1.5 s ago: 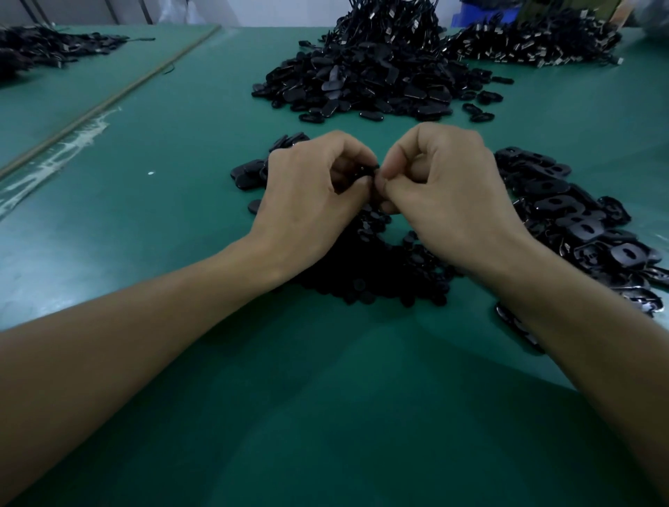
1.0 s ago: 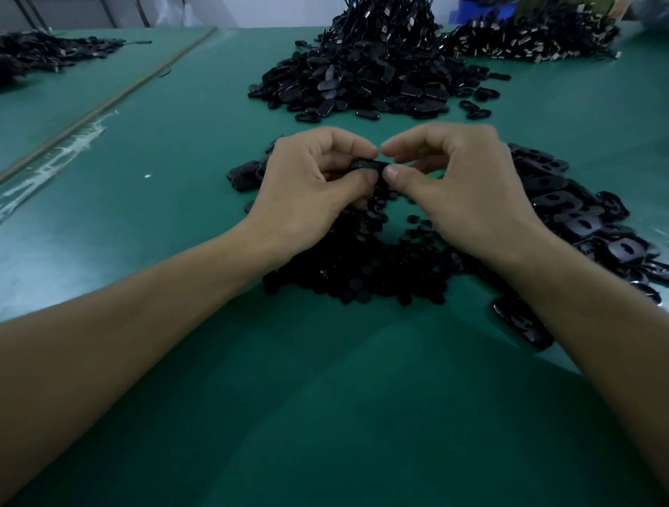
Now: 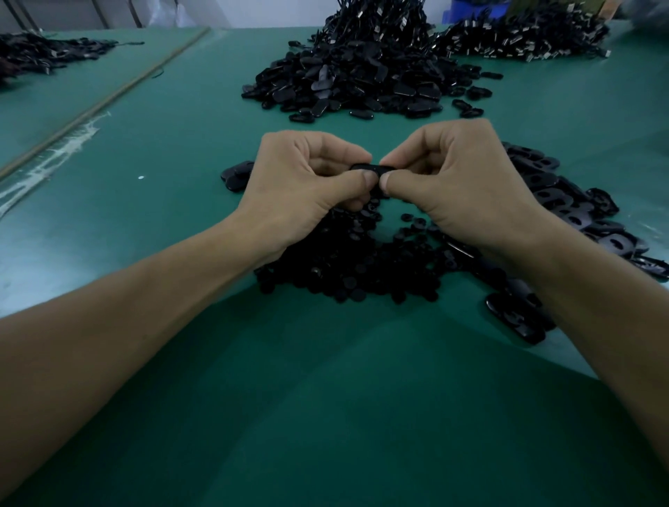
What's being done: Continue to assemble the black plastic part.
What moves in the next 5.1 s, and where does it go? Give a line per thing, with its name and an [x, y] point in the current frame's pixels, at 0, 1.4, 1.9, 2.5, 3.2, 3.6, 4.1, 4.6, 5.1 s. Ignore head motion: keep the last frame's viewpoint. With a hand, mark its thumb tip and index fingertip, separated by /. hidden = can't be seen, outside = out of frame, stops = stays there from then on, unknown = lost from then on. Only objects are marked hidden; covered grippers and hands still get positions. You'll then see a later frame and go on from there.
black oval plastic shell: hidden hidden [378, 172] [371, 156] [347, 138] [349, 143] [361, 158] [363, 162] [365, 166]
left hand: [370, 183]/[365, 169] [302, 145]/[306, 146] [361, 167]/[367, 161] [367, 165]/[360, 130] [343, 153]/[349, 117] [338, 156]/[343, 118] [355, 168]/[362, 146] [359, 172]/[366, 147] [365, 174]/[372, 150]
right hand: [382, 178]/[384, 176] [497, 153]/[474, 149] [394, 169]/[388, 151] [384, 167]/[388, 162] [373, 213]/[366, 212] [393, 189]/[387, 195] [376, 159]/[372, 152] [381, 154]/[369, 151] [382, 160]/[369, 158]

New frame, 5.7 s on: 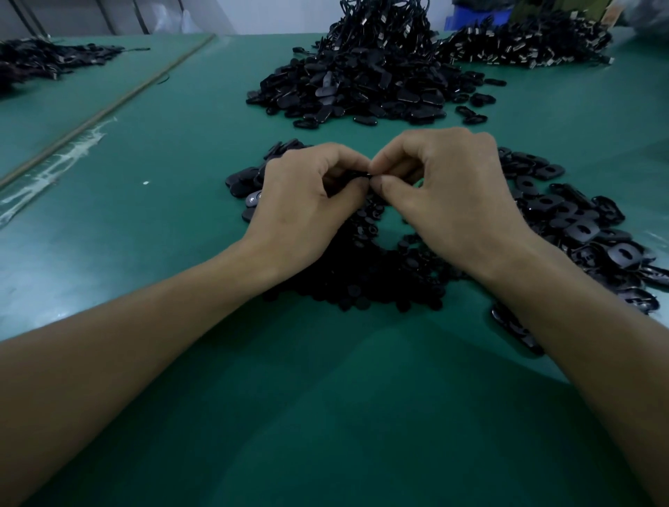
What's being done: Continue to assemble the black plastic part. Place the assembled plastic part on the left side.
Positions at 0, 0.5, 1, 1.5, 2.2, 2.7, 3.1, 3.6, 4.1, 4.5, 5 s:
black oval plastic shell: [362, 177] [370, 173] [376, 180] [373, 180] hidden hidden hidden hidden hidden hidden hidden
black oval plastic shell: hidden hidden hidden hidden hidden [454, 190] [394, 178] [375, 178] [369, 169] [351, 153] [348, 149]
left hand: [362, 181]/[376, 168] [372, 179]/[371, 160] [373, 186]/[374, 173] [370, 184]/[366, 173] [313, 154]/[301, 137] [318, 154]/[314, 149] [368, 174]/[364, 156] [365, 173]/[365, 161] [365, 175]/[360, 151] [359, 160]/[357, 134] [344, 162]/[350, 132]
right hand: [377, 174]/[365, 167] [378, 180]/[385, 172] [384, 183]/[392, 179] [381, 179]/[385, 176] [482, 188]/[468, 177] [465, 189]/[451, 183] [402, 186]/[390, 170] [384, 179]/[384, 175] [384, 170]/[383, 161] [381, 187]/[371, 181] [379, 205]/[375, 211]

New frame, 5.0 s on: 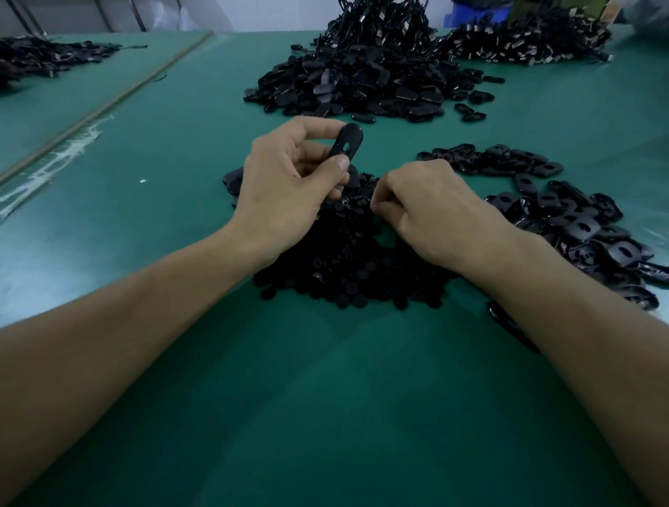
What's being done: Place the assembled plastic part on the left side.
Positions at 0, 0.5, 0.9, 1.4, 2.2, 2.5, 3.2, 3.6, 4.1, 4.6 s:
black oval plastic shell: [345, 146] [353, 160] [362, 165] [363, 166] [350, 184] [362, 174] [367, 178] [368, 182] [368, 184] [363, 186]
left hand: [341, 159]/[347, 129] [349, 168]/[346, 147] [358, 172]/[366, 148] [366, 176]/[370, 151] [348, 181]/[360, 172] [364, 181]/[367, 153] [365, 187]/[364, 169] [368, 194]/[365, 175] [370, 196]/[367, 178] [364, 195]/[364, 181]
right hand: [377, 203]/[373, 209] [387, 172]/[375, 162] [380, 173]/[385, 161] [377, 169]/[373, 163] [368, 186]/[345, 178] [374, 172]/[370, 162] [375, 180]/[377, 177] [374, 180]/[379, 180] [376, 185]/[382, 183] [371, 189]/[369, 184]

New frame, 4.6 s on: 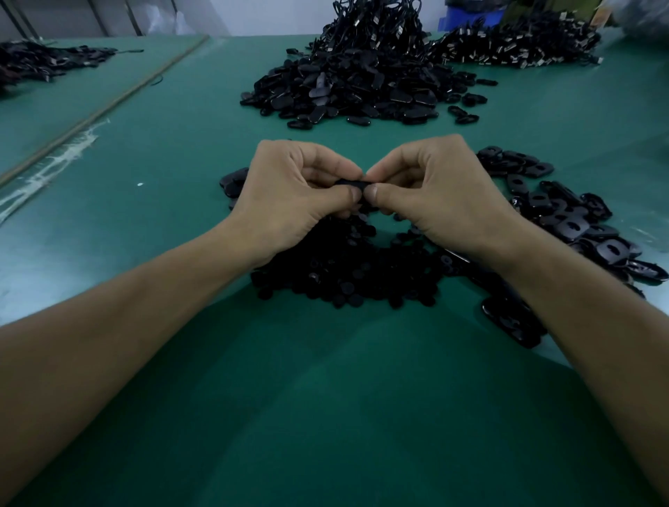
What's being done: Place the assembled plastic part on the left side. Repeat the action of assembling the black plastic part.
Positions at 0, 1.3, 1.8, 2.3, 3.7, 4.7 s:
black oval plastic shell: [358, 187] hidden [229, 204] stops
black oval plastic shell: hidden hidden [375, 172] [366, 149] [344, 152] [344, 157]
left hand: [359, 197]/[358, 183] [322, 157]/[323, 155] [364, 181]/[364, 163] [360, 159]/[349, 127] [335, 157]/[346, 140] [341, 164]/[349, 147]
right hand: [365, 190]/[364, 185] [461, 175]/[439, 158] [381, 168]/[391, 157] [384, 160]/[386, 154] [385, 188]/[383, 200] [387, 191]/[384, 191]

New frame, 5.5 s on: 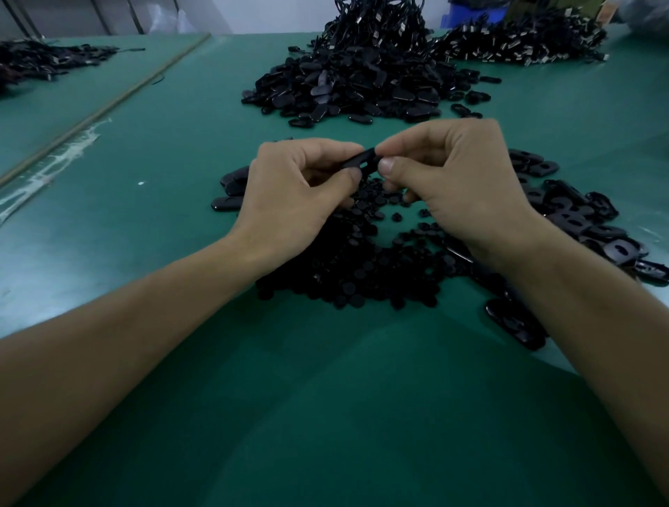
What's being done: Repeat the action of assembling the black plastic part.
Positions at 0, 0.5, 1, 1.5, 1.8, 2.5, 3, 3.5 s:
black oval plastic shell: [362, 163] [363, 166] [362, 176] [345, 183] [361, 174] [368, 174] [367, 181] [365, 183]
left hand: [355, 171]/[367, 152] [363, 179]/[374, 152] [362, 185]/[378, 164] [341, 177]/[356, 171] [358, 182]/[375, 169] [364, 186]/[364, 168] [365, 191]/[361, 178] [361, 193]/[358, 182]
right hand: [381, 163]/[378, 156] [376, 164]/[372, 160] [378, 174]/[373, 168] [366, 191]/[344, 187] [374, 173]/[365, 162] [373, 178]/[381, 175] [373, 182]/[382, 180] [372, 184]/[376, 184]

